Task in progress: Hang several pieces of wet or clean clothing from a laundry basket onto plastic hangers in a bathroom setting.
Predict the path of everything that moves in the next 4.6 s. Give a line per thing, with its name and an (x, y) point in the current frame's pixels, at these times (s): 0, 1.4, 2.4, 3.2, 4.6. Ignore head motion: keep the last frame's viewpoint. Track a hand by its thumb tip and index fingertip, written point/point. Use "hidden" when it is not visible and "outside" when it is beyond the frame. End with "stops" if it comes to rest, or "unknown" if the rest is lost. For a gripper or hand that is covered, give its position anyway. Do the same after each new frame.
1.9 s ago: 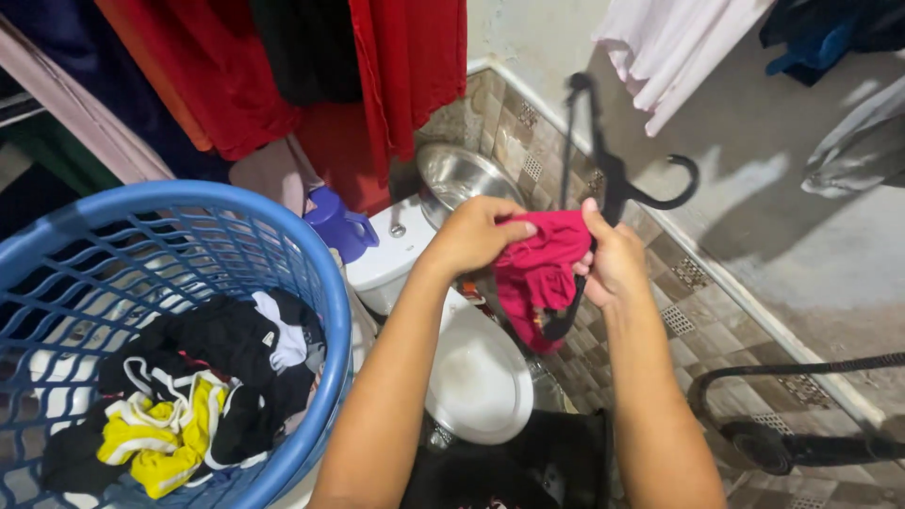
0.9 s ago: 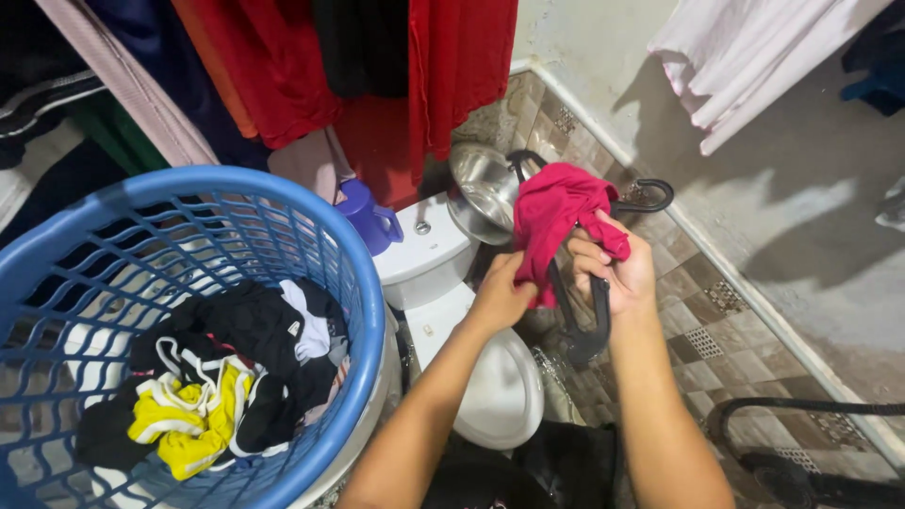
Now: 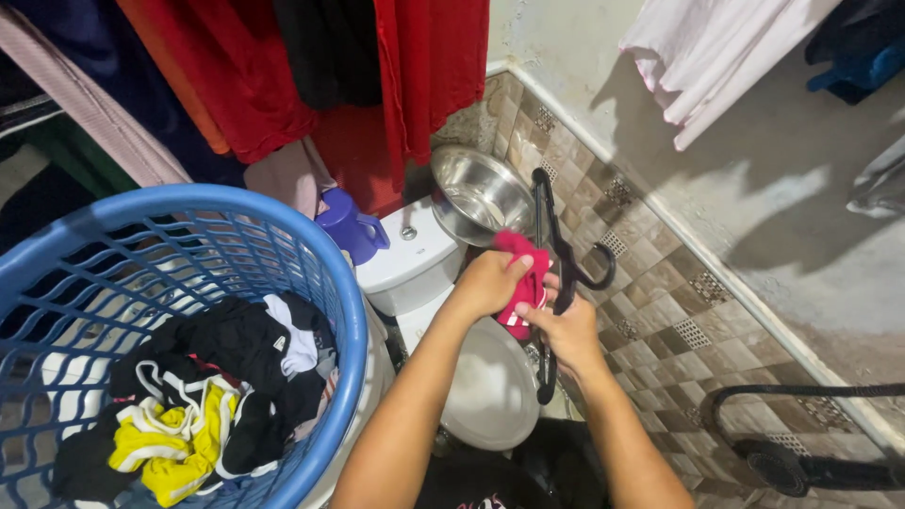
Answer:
small magenta shirt: (525, 280) (522, 310) (550, 295) (514, 275) (545, 265)
black plastic hanger: (560, 276) (539, 275) (567, 277) (599, 280) (601, 247)
left hand: (529, 260)/(528, 271) (508, 275)/(527, 268) (504, 269)/(500, 259) (496, 224)/(504, 230) (542, 278)/(534, 257)
right hand: (522, 307)/(535, 274) (536, 309)/(530, 295) (595, 270)/(563, 263) (559, 304)/(585, 299) (564, 267)/(587, 258)

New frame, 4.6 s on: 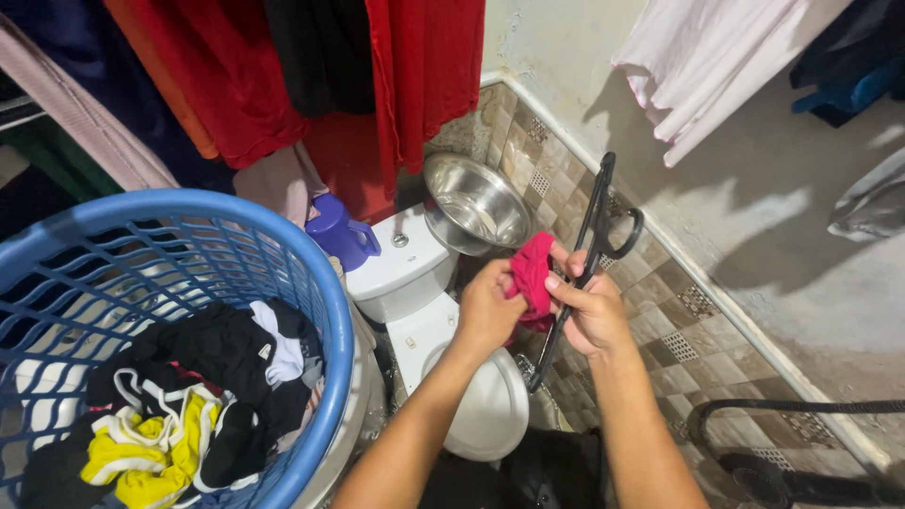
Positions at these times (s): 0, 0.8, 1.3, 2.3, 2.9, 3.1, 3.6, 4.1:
small magenta shirt: (533, 279) (524, 279) (492, 296) (492, 277) (487, 315) (486, 306) (527, 328) (518, 303)
black plastic hanger: (588, 262) (593, 252) (574, 253) (695, 212) (535, 233) (530, 222) (530, 231) (515, 220)
left hand: (530, 291)/(522, 269) (528, 271)/(516, 271) (481, 233)/(471, 231) (508, 232)/(504, 230) (511, 229)/(503, 202) (492, 211)/(492, 225) (489, 233)/(495, 249) (471, 220)/(480, 235)
right hand: (551, 281)/(574, 272) (552, 289)/(573, 280) (545, 305)/(544, 280) (662, 275)/(620, 247) (547, 273)/(511, 281) (533, 310)/(523, 262) (628, 234)/(598, 230) (656, 231)/(619, 220)

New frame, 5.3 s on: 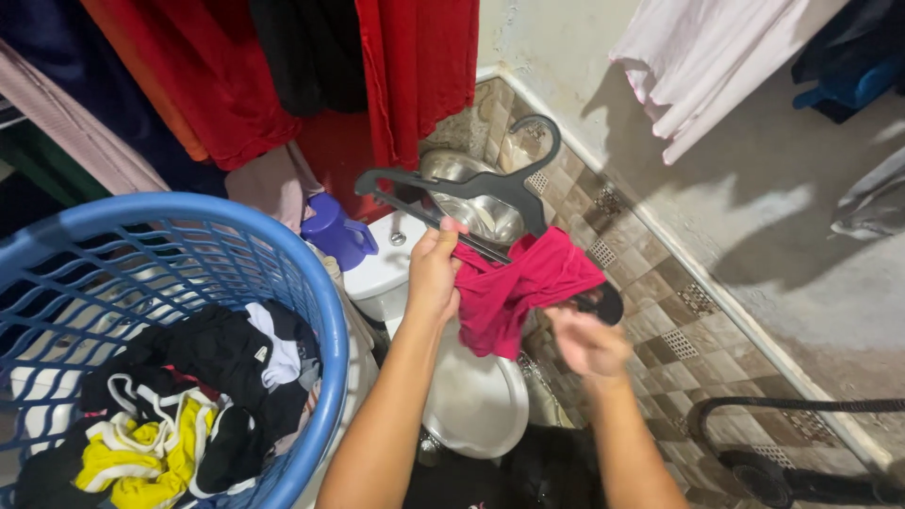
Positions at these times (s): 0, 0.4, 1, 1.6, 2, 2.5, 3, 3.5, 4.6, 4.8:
small magenta shirt: (520, 287) (519, 318) (524, 340) (509, 322) (510, 312) (525, 312) (526, 303) (521, 294) (532, 242) (545, 232)
black plastic hanger: (495, 205) (527, 240) (541, 265) (572, 296) (575, 294) (590, 282) (609, 302) (576, 273) (577, 231) (573, 205)
left hand: (447, 221)/(464, 233) (477, 239)/(486, 254) (514, 276)/(521, 279) (427, 228)/(425, 221) (412, 224)/(408, 217) (465, 242)/(462, 235) (445, 228)/(433, 219) (449, 235)/(443, 206) (566, 306)/(559, 278) (580, 299)/(560, 257)
right hand: (585, 323)/(585, 290) (574, 294)/(572, 276) (574, 270)/(564, 276) (601, 305)/(603, 318) (605, 309)/(614, 318) (631, 303)/(626, 290) (612, 315)/(614, 316) (600, 284)/(597, 286) (585, 245)/(574, 244) (556, 241)/(562, 200)

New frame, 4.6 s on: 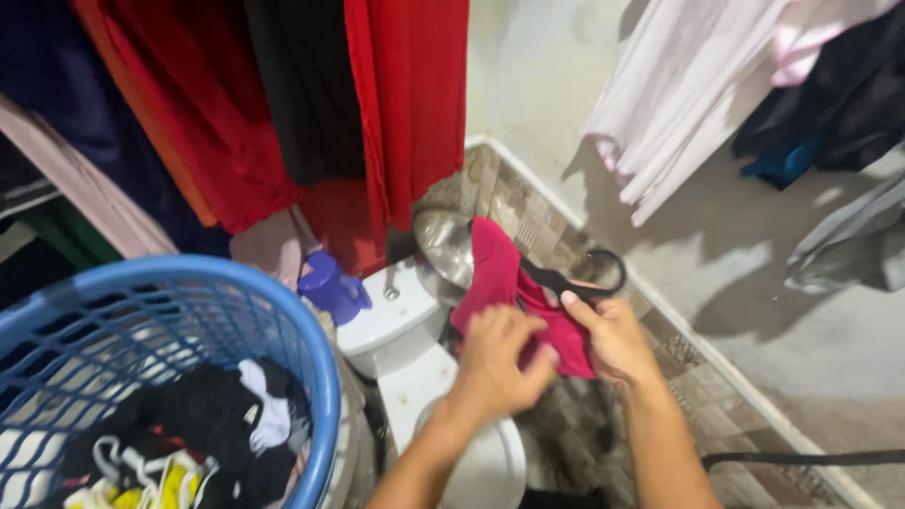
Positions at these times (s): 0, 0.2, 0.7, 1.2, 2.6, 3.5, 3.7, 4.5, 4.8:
small magenta shirt: (512, 294) (518, 284) (511, 318) (498, 309) (610, 137) (653, 140) stops
black plastic hanger: (554, 283) (546, 260) (522, 263) (494, 238) (687, 14) (748, 16) (748, 16) hidden hidden
left hand: (550, 354)/(541, 327) (563, 347)/(541, 306) (469, 260)/(471, 239) (441, 246)/(443, 226) (560, 151)/(563, 131) (771, 266)/(796, 248) outside outside outside
right hand: (566, 295)/(557, 294) (538, 292)/(542, 254) (557, 297)/(538, 274) (609, 289)/(602, 272) (699, 98)/(698, 78) outside outside unknown

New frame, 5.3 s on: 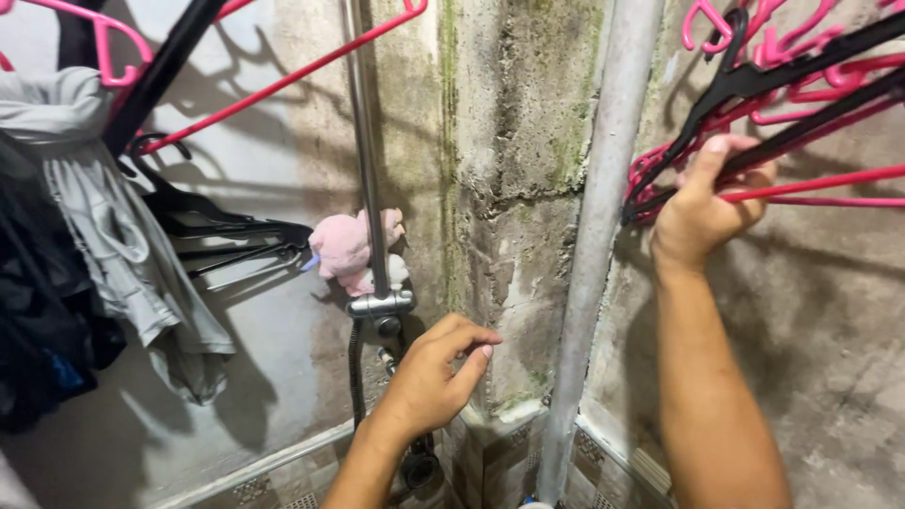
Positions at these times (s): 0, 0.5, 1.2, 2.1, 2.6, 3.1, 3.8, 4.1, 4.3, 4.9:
black plastic hanger: (756, 99) (780, 53) (732, 66) (461, 341) outside outside hidden hidden hidden hidden
bunch of pink hangers: (799, 134) (791, 111) (751, 96) (512, 297) outside outside hidden hidden hidden hidden
left hand: (486, 352)/(494, 340) (487, 341)/(494, 333) (482, 319)/(489, 309) (376, 433)/(315, 376) outside outside unknown
right hand: (718, 138)/(724, 143) (782, 106)/(739, 129) (761, 124)/(705, 132) (509, 342)/(482, 374) outside outside unknown

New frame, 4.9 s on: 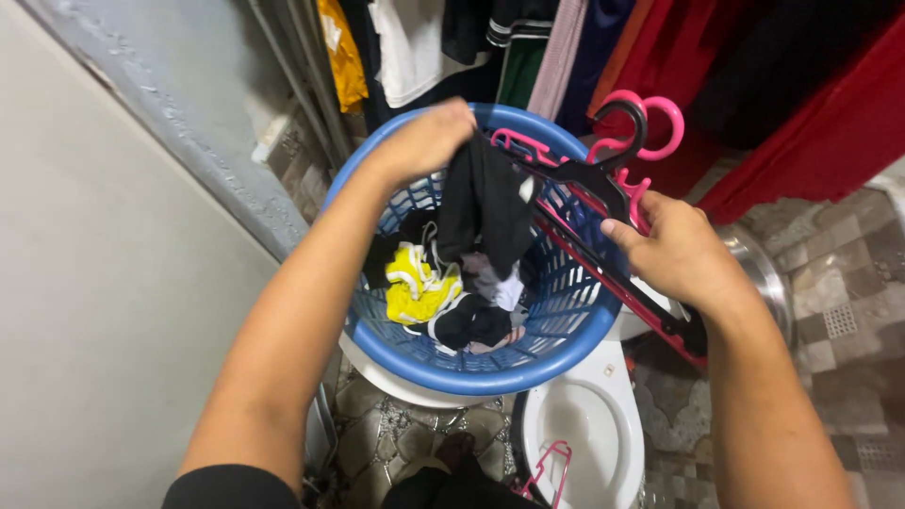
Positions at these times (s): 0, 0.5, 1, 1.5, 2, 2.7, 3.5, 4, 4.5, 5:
black plastic hanger: (601, 205) (581, 209) (610, 193) outside outside outside outside outside (823, 426) (873, 455)
bunch of pink hangers: (594, 226) (570, 244) (540, 258) stops
small black garment: (485, 198) (433, 147) (474, 171) (786, 235) outside (873, 495) (861, 464) (803, 435) (776, 424) (851, 484)
left hand: (470, 123)/(474, 133) (390, 69)/(412, 77) (468, 92)/(478, 89) (661, 124)/(677, 119) outside (884, 494)/outside (844, 395)/outside (815, 410)/(814, 402) (806, 375)/(821, 382) (824, 423)/(834, 418)
right hand: (606, 225)/(623, 214) (587, 218)/(587, 213) (610, 194)/(604, 203) (866, 255)/(892, 198) outside outside (880, 496)/outside outside (811, 471)/(790, 455) outside/(867, 508)

